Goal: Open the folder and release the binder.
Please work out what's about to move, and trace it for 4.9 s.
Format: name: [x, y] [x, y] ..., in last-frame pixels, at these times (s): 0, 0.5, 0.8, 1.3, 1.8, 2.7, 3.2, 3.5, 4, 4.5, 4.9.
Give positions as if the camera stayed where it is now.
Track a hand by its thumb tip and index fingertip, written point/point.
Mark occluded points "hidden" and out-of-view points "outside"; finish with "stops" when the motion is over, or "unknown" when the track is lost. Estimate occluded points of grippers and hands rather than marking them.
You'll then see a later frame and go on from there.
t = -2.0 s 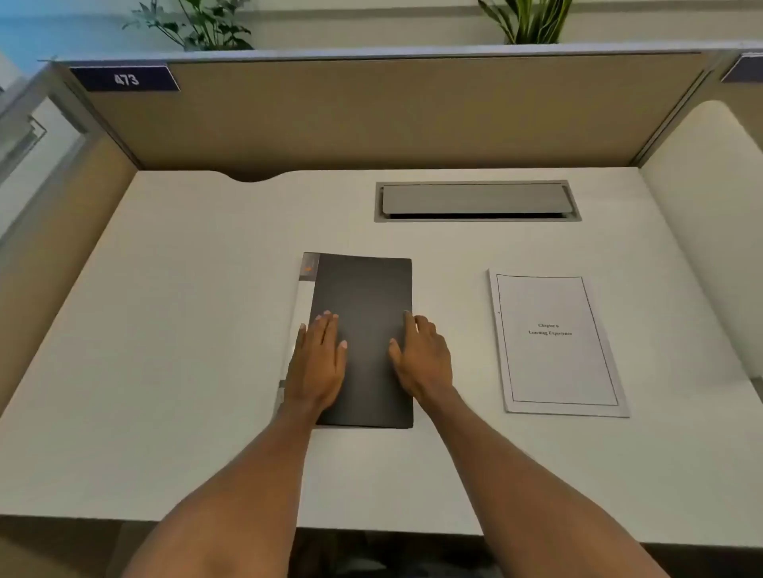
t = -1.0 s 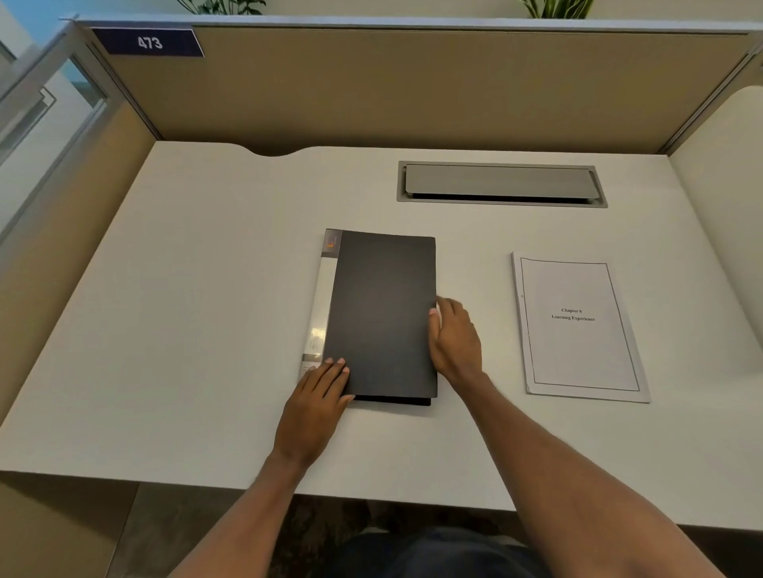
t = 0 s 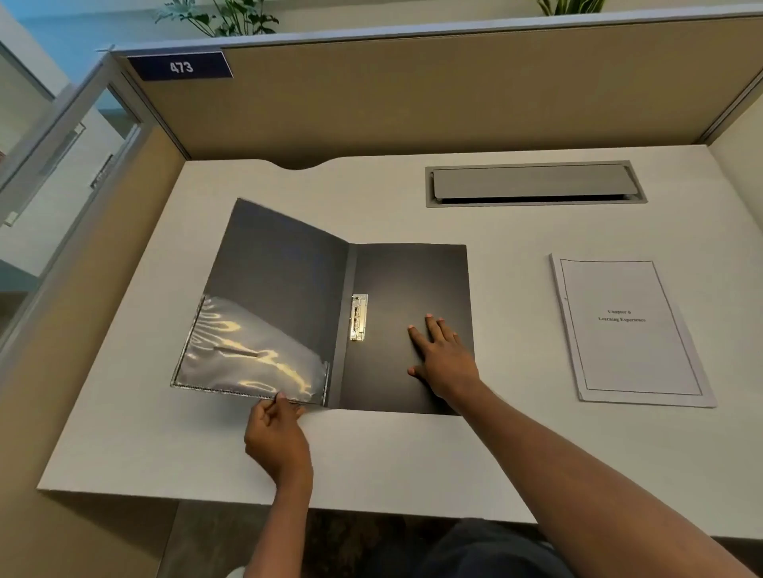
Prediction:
left hand: [280, 397]/[286, 400] [288, 398]/[266, 395] [335, 362]/[307, 335] [373, 358]/[332, 308] [370, 357]/[333, 310] [373, 358]/[332, 310] [372, 359]/[331, 309] [373, 358]/[332, 309] [373, 356]/[331, 307] [365, 350]/[332, 310] [427, 326]/[401, 296]
right hand: [410, 367]/[413, 321] [410, 366]/[413, 321] [408, 366]/[413, 321] [386, 346]/[396, 313] [348, 331]/[382, 304] [348, 322]/[366, 300] [351, 294]/[351, 290] [362, 278]/[357, 277] [357, 279]/[355, 280] [371, 272]/[370, 268] [439, 266]/[443, 262]

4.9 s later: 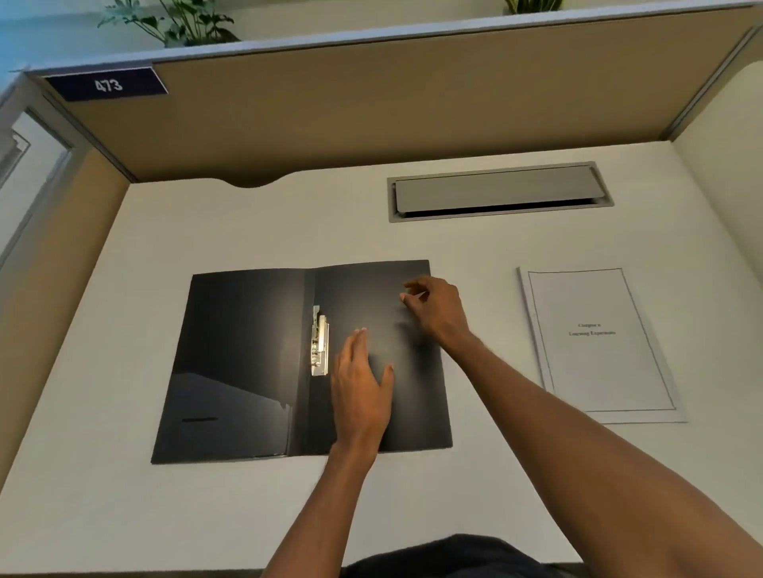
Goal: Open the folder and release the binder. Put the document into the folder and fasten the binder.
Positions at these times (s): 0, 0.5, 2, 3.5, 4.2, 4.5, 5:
white printed document: [596, 341] [596, 341] [607, 344] [526, 334] [399, 341] [390, 345] [381, 346]
left hand: [392, 362]/[363, 329] [539, 353]/[503, 325] [549, 342]/[558, 336] [462, 331]/[458, 326] [291, 329]/[288, 322] [301, 330]/[300, 323] [309, 338]/[301, 327]
right hand: [403, 293]/[408, 286] [589, 314]/[593, 308] [641, 346]/[656, 336] [575, 334]/[594, 345] [441, 336]/[439, 338] [431, 339]/[428, 338] [420, 341]/[419, 341]

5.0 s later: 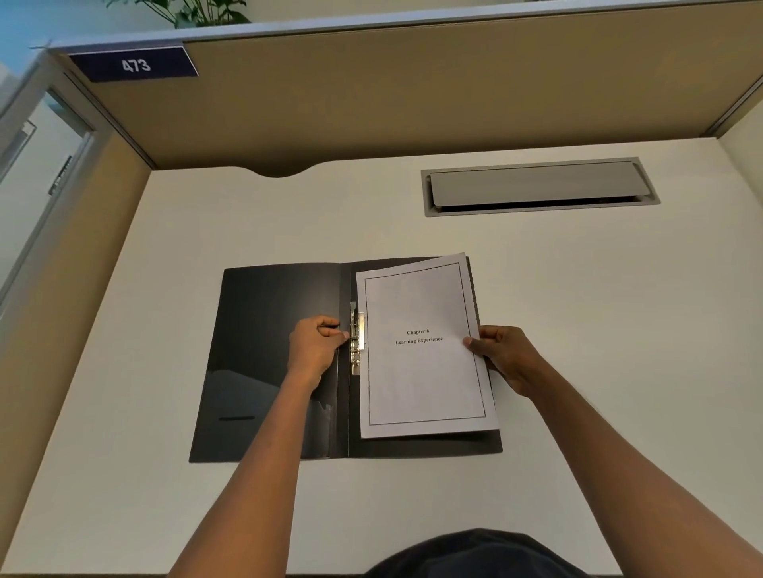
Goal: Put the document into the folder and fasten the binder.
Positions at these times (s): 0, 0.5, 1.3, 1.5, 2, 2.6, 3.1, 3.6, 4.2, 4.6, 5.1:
left hand: [347, 336]/[338, 324] [348, 334]/[341, 321] [353, 311]/[350, 305] [353, 310]/[351, 306] [347, 284]/[353, 287] [357, 277]/[358, 273] [374, 268]/[382, 259] [392, 271]/[407, 263] [385, 268]/[396, 261] [353, 272]/[355, 264] [353, 280]/[355, 272]
right hand: [464, 341]/[462, 340] [461, 343]/[460, 341] [455, 341]/[454, 339] [453, 335]/[461, 348] [461, 343]/[473, 335] [463, 343]/[469, 331] [433, 401]/[426, 396] [426, 451]/[420, 443] [432, 433]/[423, 433] [455, 348]/[472, 331] [450, 353]/[467, 323]

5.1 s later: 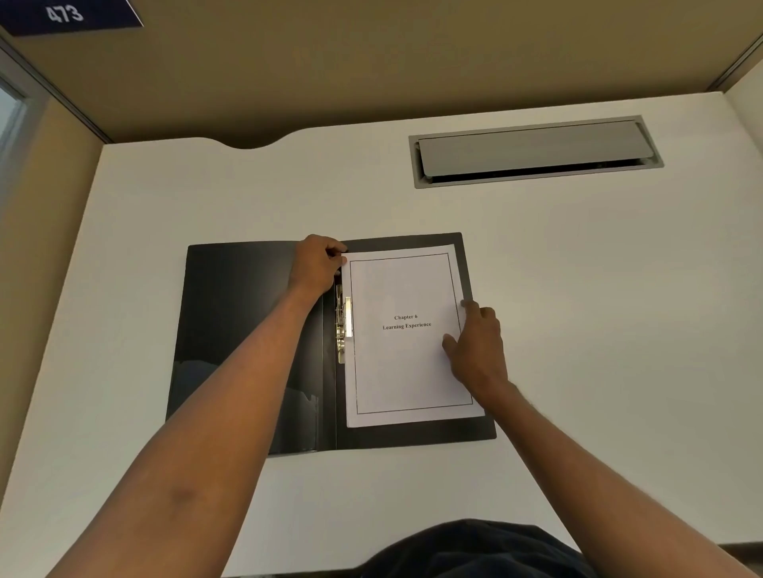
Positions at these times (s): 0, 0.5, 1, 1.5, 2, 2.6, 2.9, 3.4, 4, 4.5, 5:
left hand: [340, 262]/[341, 252] [341, 260]/[342, 253] [336, 259]/[338, 257] [340, 284]/[334, 293] [339, 305]/[336, 312] [337, 340]/[332, 343] [337, 351]/[330, 362] [343, 355]/[332, 372] [344, 356]/[331, 373] [342, 355]/[332, 371] [307, 330]/[302, 337]
right hand: [447, 336]/[464, 303] [422, 354]/[441, 312] [424, 354]/[424, 312] stops

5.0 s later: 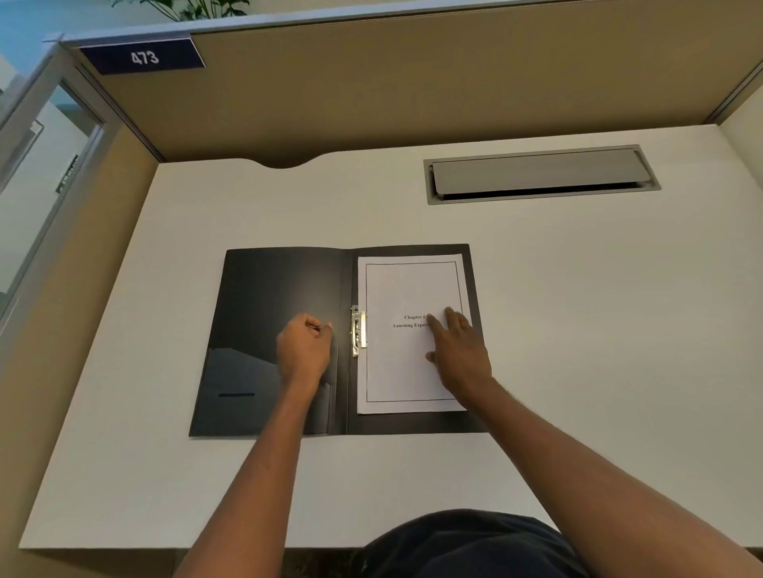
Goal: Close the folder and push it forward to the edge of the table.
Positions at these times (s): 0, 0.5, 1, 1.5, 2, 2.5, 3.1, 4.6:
black plastic folder: [346, 337] [346, 337] [347, 338] [345, 335] [394, 332] [418, 333] stops
left hand: [326, 323]/[321, 329] [242, 309]/[210, 305] [217, 299]/[206, 312] [252, 241]/[253, 247] [394, 234]/[375, 229] [425, 328]/[427, 281] [438, 351]/[433, 309] [366, 320]/[351, 305]
right hand: [432, 351]/[433, 313] [374, 384]/[380, 339] [378, 391]/[384, 348] [390, 386]/[385, 350] [394, 261]/[403, 235] [460, 302]/[470, 267] [451, 356]/[475, 319] [459, 343]/[489, 312]

